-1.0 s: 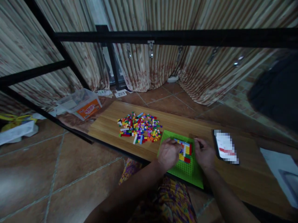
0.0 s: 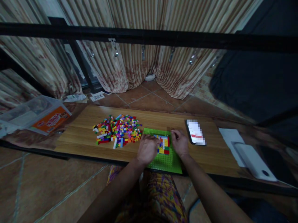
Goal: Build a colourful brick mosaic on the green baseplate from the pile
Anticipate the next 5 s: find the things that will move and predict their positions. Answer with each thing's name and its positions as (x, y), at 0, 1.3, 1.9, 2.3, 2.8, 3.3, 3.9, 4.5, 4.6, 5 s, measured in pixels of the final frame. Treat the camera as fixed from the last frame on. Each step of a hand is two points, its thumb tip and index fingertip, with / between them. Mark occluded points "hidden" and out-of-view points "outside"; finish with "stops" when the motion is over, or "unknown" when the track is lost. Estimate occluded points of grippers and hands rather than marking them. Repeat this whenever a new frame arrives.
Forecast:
left hand: (158, 143)/(160, 146) (159, 152)/(164, 144) (128, 151)/(131, 146) (124, 146)/(125, 145) (144, 147)/(147, 144) (157, 144)/(160, 143) (157, 143)/(160, 144) (157, 144)/(159, 146) (156, 143)/(159, 145) (155, 145)/(158, 142)

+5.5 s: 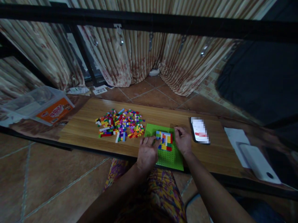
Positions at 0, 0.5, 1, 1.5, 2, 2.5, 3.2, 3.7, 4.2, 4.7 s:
long white brick: (117, 137) (117, 137) (117, 137) (119, 134) (122, 131) (125, 128) hidden hidden hidden hidden
left hand: (156, 147)/(161, 140) (157, 148)/(161, 141) (127, 145)/(127, 138) (116, 143)/(118, 139) (122, 137)/(122, 135) (127, 130)/(129, 131) (127, 131)/(129, 130) (129, 130)/(127, 129) (128, 129)/(130, 127) (129, 127)/(126, 124)

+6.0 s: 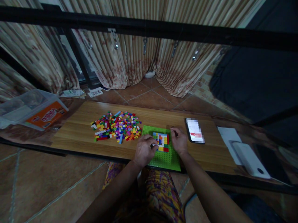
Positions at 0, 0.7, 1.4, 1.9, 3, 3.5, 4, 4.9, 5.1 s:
left hand: (157, 146)/(157, 146) (156, 151)/(158, 145) (154, 155)/(158, 145) (140, 159)/(143, 150) (118, 143)/(120, 142) stops
right hand: (172, 130)/(169, 130) (172, 130)/(170, 131) (172, 131)/(170, 131) (172, 131)/(170, 130) (140, 136)/(139, 137) (158, 139)/(158, 139) (163, 142)/(160, 143) (161, 144)/(157, 143) (162, 144)/(158, 143)

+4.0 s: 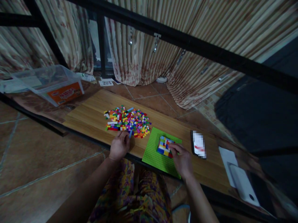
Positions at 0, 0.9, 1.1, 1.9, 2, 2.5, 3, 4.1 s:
right hand: (171, 147)/(167, 147) (169, 149)/(164, 146) (169, 149)/(165, 146) (174, 149)/(171, 147) (174, 150)/(170, 147) (172, 153)/(169, 145) (170, 154)/(167, 148) (151, 154)/(147, 151)

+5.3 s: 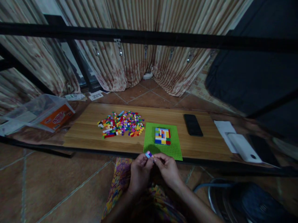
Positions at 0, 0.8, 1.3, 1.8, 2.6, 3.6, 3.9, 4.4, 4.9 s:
long light blue brick: (149, 155) (148, 150) (143, 139) stops
small purple brick: (150, 155) (148, 148) (143, 137) (144, 138) (142, 139) hidden hidden hidden hidden
left hand: (154, 158)/(153, 158) (152, 151)/(150, 153) (145, 141)/(145, 141) (146, 142)/(147, 141) (143, 141)/(143, 142) stops
right hand: (153, 158)/(151, 159) (169, 138)/(166, 138) (168, 138)/(167, 138) (168, 137)/(169, 137) (145, 140)/(142, 140) (172, 139)/(171, 139) (169, 138)/(169, 139) (169, 137)/(169, 137) (160, 140)/(158, 138)

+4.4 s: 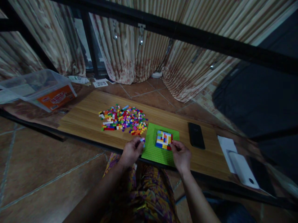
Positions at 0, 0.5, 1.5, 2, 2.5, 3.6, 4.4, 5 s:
long light blue brick: (143, 141) (143, 141) (142, 142) (142, 140) (133, 134) stops
small purple brick: hidden hidden (150, 145) (157, 148) (161, 149) (168, 146) hidden hidden
right hand: (171, 143)/(171, 142) (163, 144)/(160, 142) (152, 146)/(148, 145) (158, 150)/(156, 148) (162, 152)/(159, 150) (171, 150)/(167, 147) (174, 150)/(170, 144) (176, 156)/(169, 147)

